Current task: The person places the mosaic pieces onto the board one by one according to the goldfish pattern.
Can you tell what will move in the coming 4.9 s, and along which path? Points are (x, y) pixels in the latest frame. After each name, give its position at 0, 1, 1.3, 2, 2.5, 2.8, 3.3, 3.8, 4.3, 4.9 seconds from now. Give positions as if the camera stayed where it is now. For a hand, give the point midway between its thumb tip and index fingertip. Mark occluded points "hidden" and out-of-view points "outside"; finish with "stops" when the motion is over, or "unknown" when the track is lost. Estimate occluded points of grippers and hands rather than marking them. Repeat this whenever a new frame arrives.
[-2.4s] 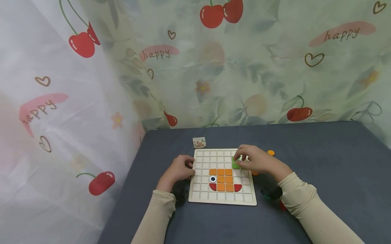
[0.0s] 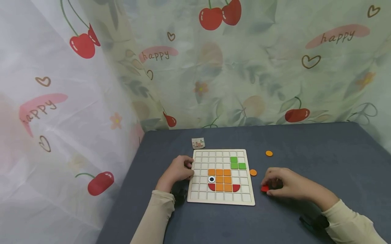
red quarter-circle mosaic piece: (265, 188) (216, 164) (212, 164) stops
orange round mosaic piece: (269, 153) (269, 153) (269, 153) (269, 153) (269, 153) (269, 153) (269, 154) (259, 152) (211, 170) (203, 186)
right hand: (261, 187) (216, 165) (211, 165) (211, 165) (216, 161) (239, 151) (264, 153) (256, 152) (212, 172) (203, 186)

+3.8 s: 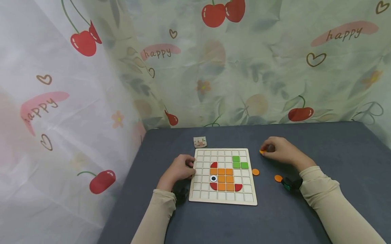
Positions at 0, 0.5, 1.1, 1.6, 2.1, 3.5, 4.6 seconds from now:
orange round mosaic piece: (262, 151) (213, 170) (205, 186) stops
orange round mosaic piece: (279, 178) (279, 178) (279, 178) (279, 178) hidden (225, 175) (198, 178)
right hand: (259, 152) (214, 171) (205, 186) (206, 184) (241, 175) (222, 177) (196, 178)

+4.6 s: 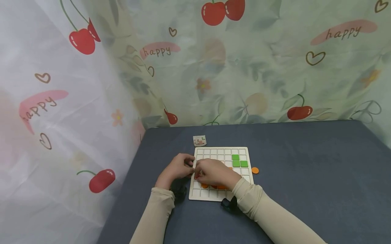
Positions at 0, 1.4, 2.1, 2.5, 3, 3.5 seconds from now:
orange round mosaic piece: (255, 170) (255, 171) (208, 163) (200, 162) stops
right hand: (196, 177) (251, 169) (207, 163) (199, 163) (197, 163) (212, 159)

